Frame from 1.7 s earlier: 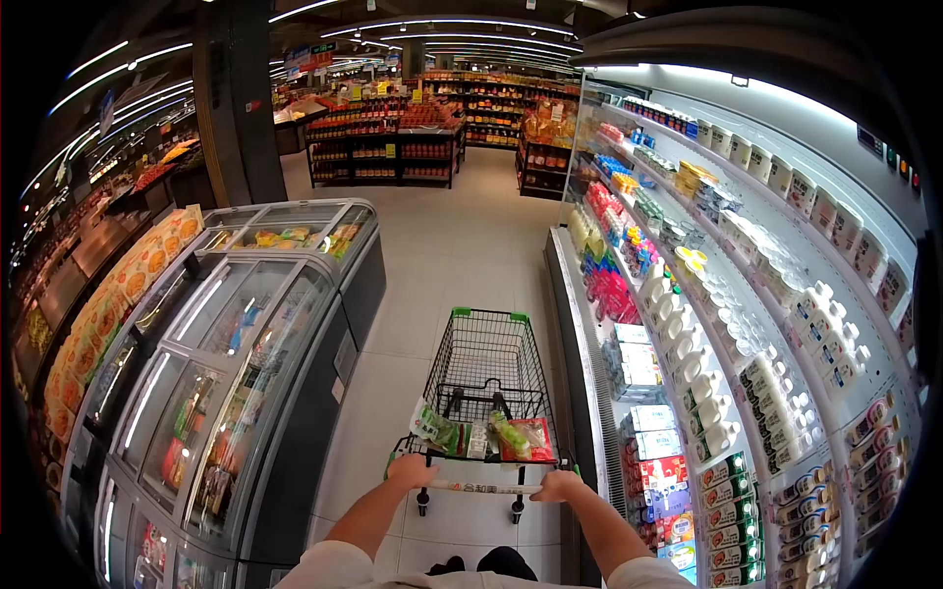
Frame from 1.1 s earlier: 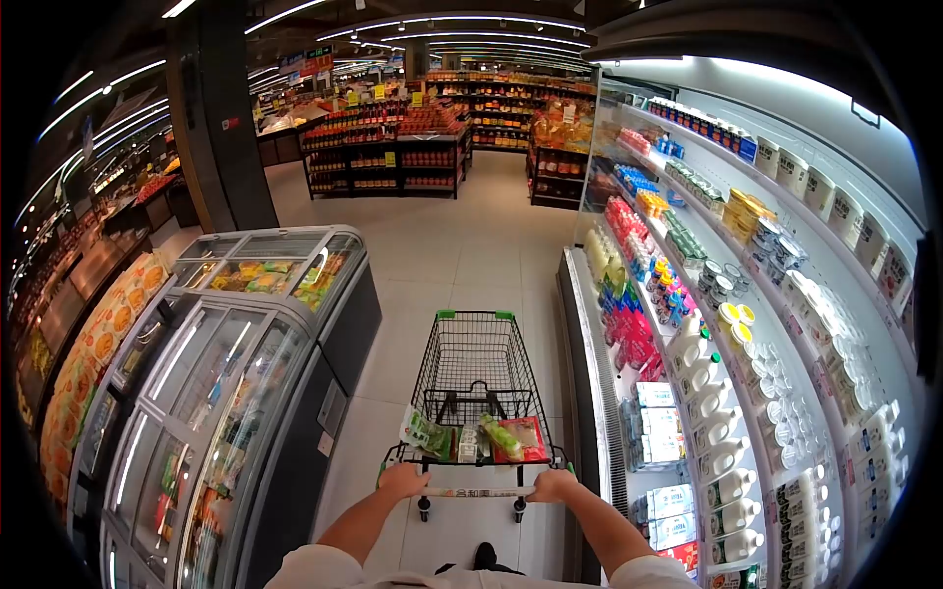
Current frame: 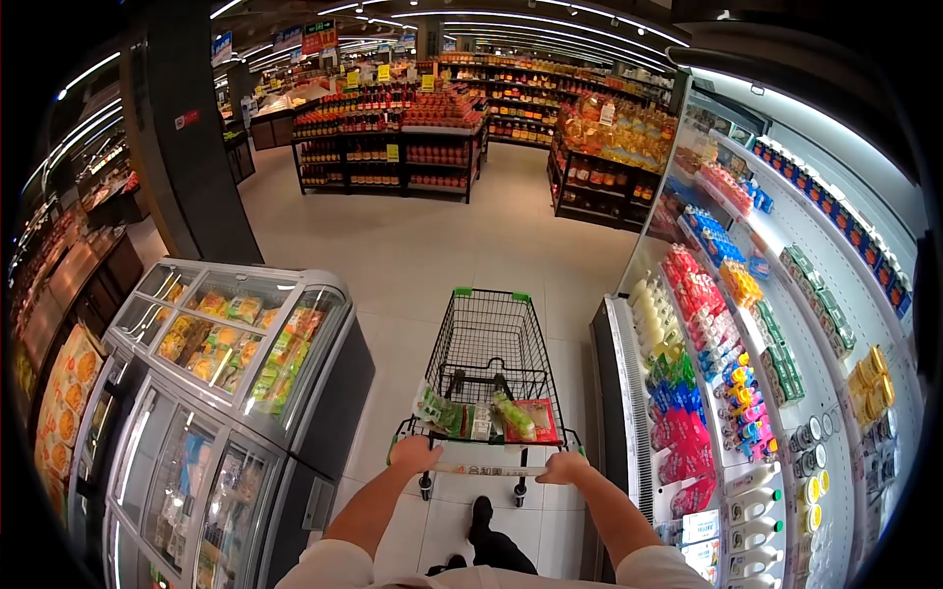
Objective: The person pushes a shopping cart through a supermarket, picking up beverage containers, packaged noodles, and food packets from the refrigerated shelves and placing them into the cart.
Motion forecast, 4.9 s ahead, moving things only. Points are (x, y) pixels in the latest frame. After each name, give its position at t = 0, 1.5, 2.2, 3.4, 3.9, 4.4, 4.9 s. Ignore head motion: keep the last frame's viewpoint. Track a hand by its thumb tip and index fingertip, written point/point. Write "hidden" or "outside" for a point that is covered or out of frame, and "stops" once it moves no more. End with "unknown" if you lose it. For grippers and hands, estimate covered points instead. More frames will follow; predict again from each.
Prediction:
black wire shopping cart with green trim: (488, 386) (470, 203) (487, 178) (531, 197) (540, 199) (544, 200) (558, 213)
left hand: (440, 451)/(424, 458) (436, 228)/(428, 235) (460, 197)/(453, 203) (500, 184)/(498, 183) (526, 186)/(526, 186) (541, 193)/(542, 194) (562, 206)/(563, 206)
right hand: (537, 482)/(553, 474) (490, 249)/(500, 253) (502, 215)/(514, 220) (471, 195)/(471, 205) (484, 192)/(482, 199) (494, 193)/(491, 198) (512, 203)/(507, 207)

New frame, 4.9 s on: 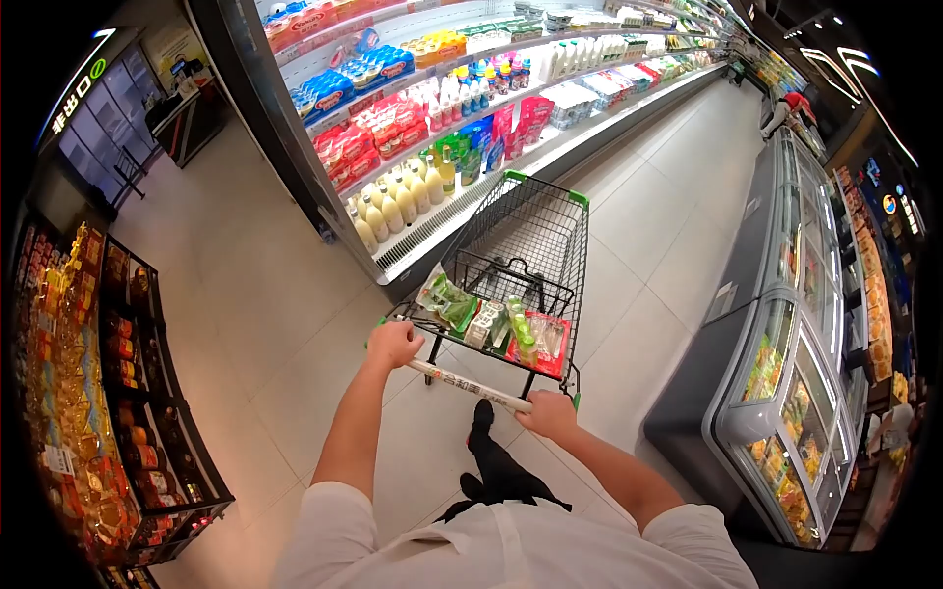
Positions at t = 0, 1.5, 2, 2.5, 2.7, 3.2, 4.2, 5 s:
black wire shopping cart with green trim: (510, 283) (544, 164) (552, 144) (556, 141) (556, 142) (555, 93) stops
green Yakult multipack: (522, 330) (522, 330) (564, 186) (569, 192) (577, 195) (552, 94) outside outside
left hand: (420, 337)/(408, 342) (473, 176)/(462, 179) (495, 160)/(485, 163) (501, 160)/(491, 162) (503, 160)/(492, 163) (508, 63)/(523, 78) outside outside
right hand: (518, 413)/(534, 408) (530, 246)/(542, 249) (559, 194)/(577, 190) (564, 199)/(577, 198) (581, 196)/(589, 199) (580, 97)/(574, 99) outside outside

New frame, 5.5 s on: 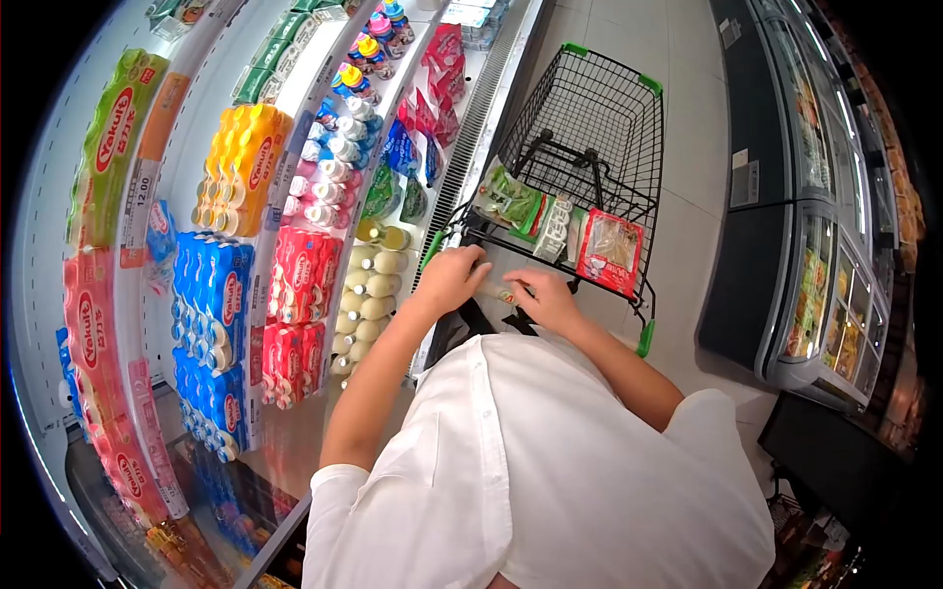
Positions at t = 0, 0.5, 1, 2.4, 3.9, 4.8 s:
black wire shopping cart with green trim: (572, 180) (577, 185) (548, 194) outside stops
green and white milk carton three-pack: (554, 228) (556, 223) (567, 234) (442, 232) (460, 166) (312, 36)
left hand: (489, 267)/(479, 264) (507, 306)/(484, 285) (507, 310)/(484, 291) (413, 293)/(351, 254) (437, 180)/(419, 178) (308, 71)/(262, 50)
right hand: (515, 287)/(508, 280) (533, 238)/(575, 231) (582, 240)/(579, 234) (517, 217)/(495, 208) (495, 144)/(486, 148) outside

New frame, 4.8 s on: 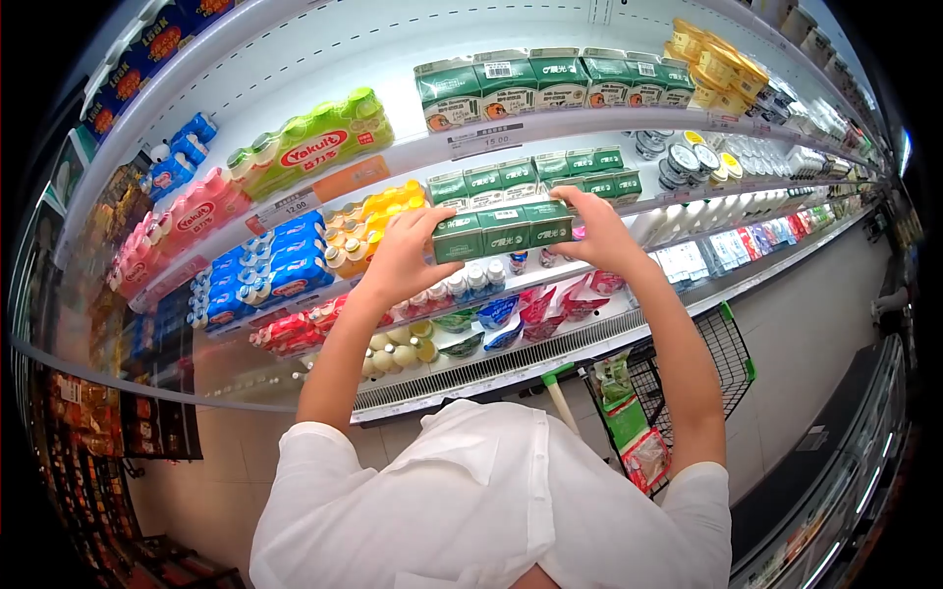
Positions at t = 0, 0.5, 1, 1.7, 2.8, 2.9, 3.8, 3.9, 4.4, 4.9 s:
black wire shopping cart with green trim: (663, 398) (663, 398) (663, 398) (695, 406) (687, 397) stops
green and white milk carton three-pack: (501, 227) (502, 208) stops
small pink drink bottle: hidden hidden hidden hidden hidden hidden (422, 291) (422, 291) (400, 290) (428, 311)
small blue drink bottle: hidden hidden hidden hidden hidden hidden (496, 272) (496, 272) (496, 272) (515, 258)
left hand: (457, 267)/(454, 212) (461, 237)/(453, 196) (461, 234)/(454, 202) (585, 403)/(611, 390) (601, 389)/(605, 382) (604, 393)/(611, 384) (536, 342)/(538, 331) (486, 315)/(482, 303) (408, 297)/(400, 289) (419, 331)/(410, 324)
right hand: (556, 247)/(555, 196) (549, 213)/(536, 177) (572, 247)/(585, 218) (604, 442)/(609, 450) (622, 462)/(628, 470) (626, 460)/(631, 468) (637, 449)/(648, 458) (649, 445)/(652, 451) (520, 289)/(522, 279) (505, 274)/(505, 263)

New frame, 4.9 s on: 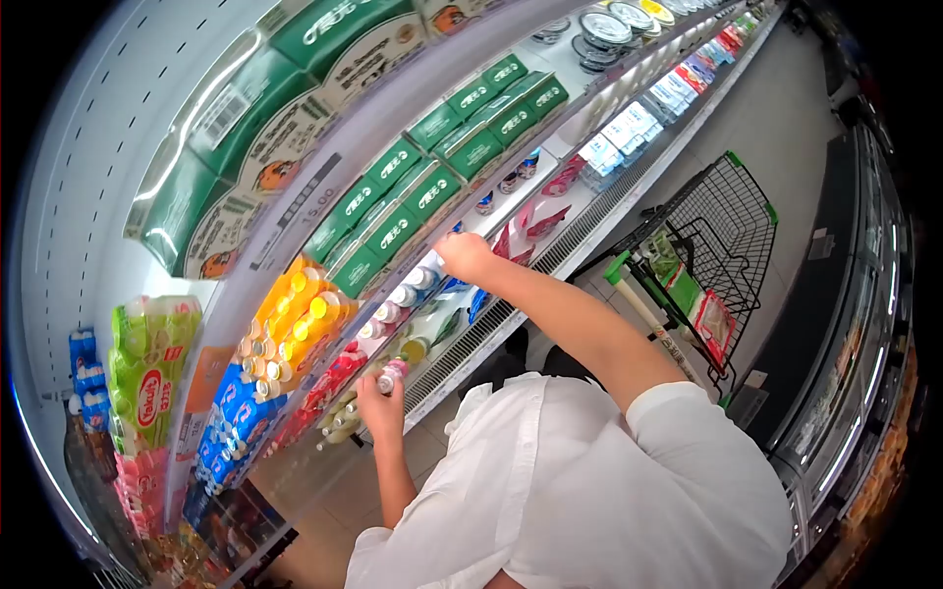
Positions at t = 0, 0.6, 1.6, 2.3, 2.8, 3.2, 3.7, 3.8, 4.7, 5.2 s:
black wire shopping cart with green trim: (700, 272) (700, 272) (700, 272) (700, 272) (711, 250) (728, 237) (741, 223) (744, 218) (769, 176) (785, 157)
small pink drink bottle: (392, 375) (745, 288) (796, 270) (851, 260) stops
small blue drink bottle: (449, 243) (736, 297) (772, 278) (849, 269) stops
green food packet: (659, 258) (659, 258) (659, 258) (690, 245) (704, 241) (725, 222) (751, 213) stops
left hand: (396, 380)/(384, 378) (644, 296)/(645, 276) (711, 288)/(709, 276) (716, 276)/(719, 261) (683, 280)/(672, 275) (733, 264)/(729, 254) (723, 229)/(717, 220) (725, 222)/(711, 217) (761, 167)/(746, 162) (777, 135)/(765, 131)
right hand: (449, 261)/(442, 248) (700, 306)/(706, 305) (711, 285)/(720, 283) (729, 358)/(734, 354) (729, 355)/(729, 360) (727, 349)/(732, 354) (743, 322)/(747, 325) (750, 313)/(752, 319) (779, 243)/(778, 254) (801, 201)/(800, 208)

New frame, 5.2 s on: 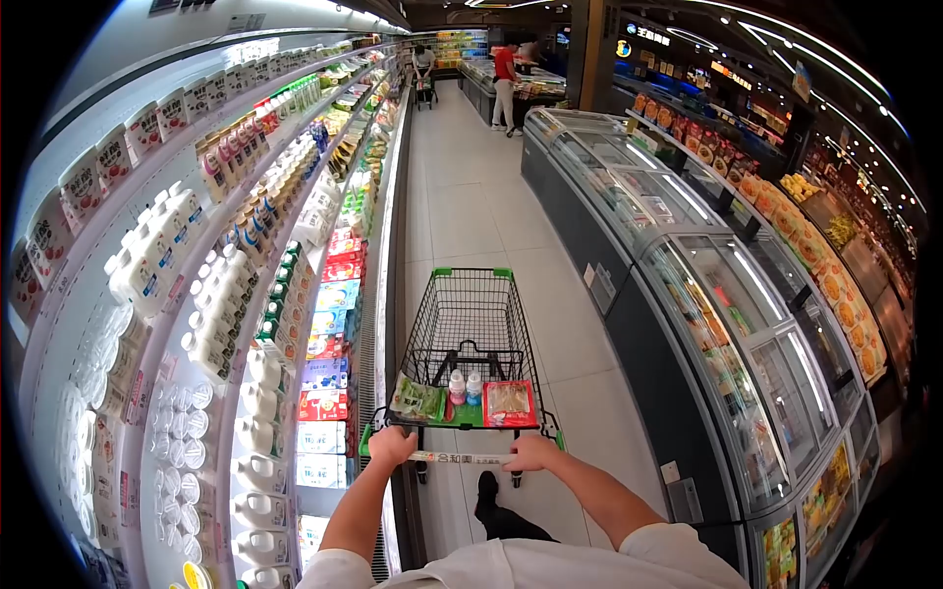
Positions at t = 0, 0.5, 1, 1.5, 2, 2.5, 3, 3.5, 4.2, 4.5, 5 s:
black wire shopping cart with green trim: (469, 365) (464, 299) (462, 249) (464, 209) (468, 179) (467, 159) (466, 142) (469, 130) (471, 117) (472, 112) (477, 106)
left hand: (413, 436)/(402, 441) (432, 361)/(419, 370) (433, 288)/(421, 297) (432, 233)/(422, 241) (441, 192)/(432, 200) (444, 169)/(436, 175) (442, 149)/(435, 154) (447, 134)/(441, 139) (451, 119)/(447, 123) (452, 114)/(448, 118) (457, 107)/(453, 110)
right hand: (505, 471)/(517, 458) (517, 371)/(524, 363) (503, 297)/(511, 296) (487, 247)/(496, 250) (488, 205)/(495, 208) (486, 174)/(491, 178) (476, 154)/(482, 158) (477, 138)/(482, 142) (478, 121)/(483, 125) (476, 116)/(481, 120) (478, 110)/(482, 113)

